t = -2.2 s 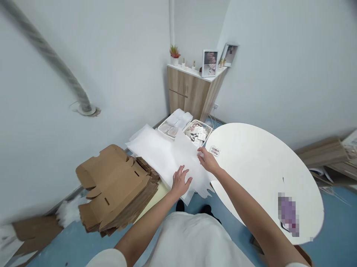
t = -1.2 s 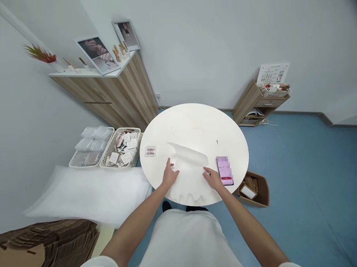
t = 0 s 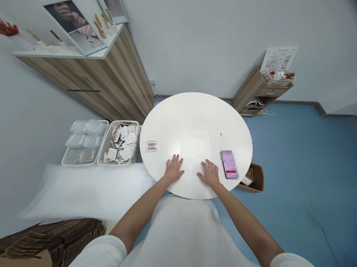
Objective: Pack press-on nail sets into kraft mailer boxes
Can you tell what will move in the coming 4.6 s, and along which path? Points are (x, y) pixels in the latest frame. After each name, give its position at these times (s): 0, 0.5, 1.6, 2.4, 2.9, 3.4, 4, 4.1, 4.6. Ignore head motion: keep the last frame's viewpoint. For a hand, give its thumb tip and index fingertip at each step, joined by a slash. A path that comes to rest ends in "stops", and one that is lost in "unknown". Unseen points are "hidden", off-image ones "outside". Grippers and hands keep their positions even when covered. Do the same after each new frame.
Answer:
clear press-on nail case: (151, 146) (151, 147) (192, 159) (196, 167) (196, 167) (196, 167) (197, 170) (197, 169) hidden
left hand: (182, 171)/(182, 160) (145, 150)/(141, 147) (185, 162)/(188, 162) (188, 186)/(189, 183) (184, 182)/(187, 180) (182, 178)/(185, 177) (193, 182)/(196, 174) stops
right hand: (198, 173)/(201, 163) (160, 158)/(162, 150) (202, 172)/(198, 161) (203, 184)/(202, 183) (207, 178)/(206, 181) (208, 178)/(206, 179) (206, 171)/(206, 166) (203, 175)/(202, 170) (198, 182)/(197, 174)

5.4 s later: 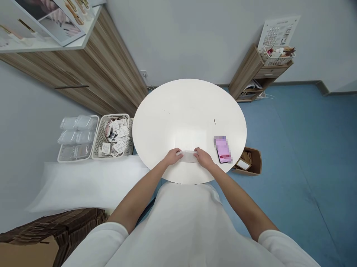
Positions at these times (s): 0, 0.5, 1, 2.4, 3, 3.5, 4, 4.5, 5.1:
white foam wrapping sheet: (189, 150) (191, 151) (191, 154) (190, 152) (190, 152) (190, 154) (183, 153) stops
left hand: (182, 155)/(182, 155) (177, 154)/(175, 146) (186, 168)/(190, 157) (182, 161)/(183, 154) unknown
right hand: (196, 154)/(194, 151) (208, 157)/(204, 150) (194, 169)/(192, 161) (206, 166)/(210, 159) (200, 154)/(211, 148) (202, 154)/(203, 155) (192, 157)/(191, 153) (194, 157)/(191, 153) (192, 163)/(191, 154)

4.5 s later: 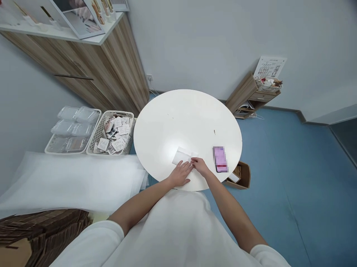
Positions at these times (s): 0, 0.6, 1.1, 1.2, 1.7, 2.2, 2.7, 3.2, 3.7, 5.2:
white foam wrapping sheet: (184, 158) (181, 159) (181, 159) (183, 159) (190, 159) (190, 160) (187, 159) (188, 160) (185, 171) (186, 163)
left hand: (190, 181)/(193, 167) (181, 178)/(181, 168) (180, 161)/(168, 158) (180, 160)/(171, 157) (189, 167)/(187, 165) (187, 178)/(189, 166) (189, 179)/(190, 167) (186, 178)/(191, 166) (180, 181)/(187, 172) (181, 166)/(181, 157)
right hand: (193, 164)/(190, 160) (191, 169)/(190, 160) (190, 169)/(190, 161) (190, 169)/(191, 160) (189, 169)/(189, 161) (190, 168)/(188, 160) (189, 158)/(190, 157) (192, 172)/(189, 162) (187, 180)/(185, 171) (190, 169)/(191, 165)

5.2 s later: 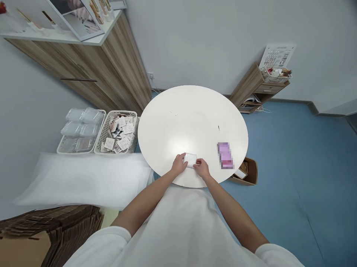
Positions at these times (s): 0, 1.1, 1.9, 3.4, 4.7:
white foam wrapping sheet: (190, 159) (188, 160) (154, 138) (151, 134) (151, 134)
kraft mailer box: (23, 251) (23, 251) (23, 251) (23, 251) outside
left hand: (186, 163)/(185, 154) (184, 163)/(182, 161) (150, 144)/(148, 139) (155, 156)/(155, 151) outside
right hand: (194, 166)/(196, 161) (195, 163)/(194, 156) (159, 140)/(161, 133) (183, 164)/(183, 162) (57, 244)/(34, 244)

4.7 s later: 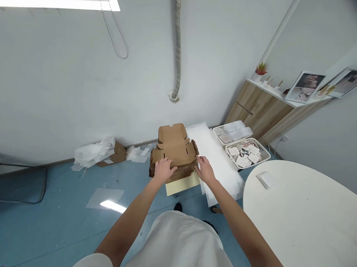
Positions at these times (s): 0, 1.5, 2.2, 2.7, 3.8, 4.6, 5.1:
kraft mailer box: (175, 147) (174, 140) (264, 172) (334, 257) (320, 261) (310, 252) (310, 253)
left hand: (177, 168)/(174, 164) (171, 163)/(172, 161) (233, 173)/(221, 159) (293, 229)/(287, 225) (287, 237)/(289, 221) (280, 250)/(288, 250) (282, 255)/(309, 244)
right hand: (197, 168)/(196, 157) (193, 145)/(193, 141) (310, 204)/(310, 195) outside outside outside outside/(321, 266)

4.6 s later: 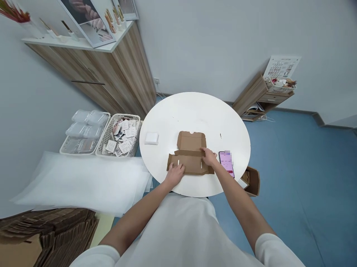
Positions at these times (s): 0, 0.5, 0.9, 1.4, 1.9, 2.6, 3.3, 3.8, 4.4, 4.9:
left hand: (183, 174)/(186, 167) (186, 175)/(188, 153) (188, 175)/(188, 154) (177, 175)/(163, 157) (170, 165)/(169, 159) (174, 161)/(173, 159) (172, 163)/(173, 160) (174, 164)/(173, 159) (179, 179)/(182, 159) (178, 179)/(181, 159)
right hand: (205, 157)/(200, 149) (208, 160)/(199, 154) (196, 168)/(198, 154) (193, 172)/(191, 155) (192, 172)/(189, 156) (189, 173)/(187, 155) (189, 177)/(187, 156) (187, 176)/(186, 157) (188, 179)/(187, 159) (207, 175)/(216, 167)

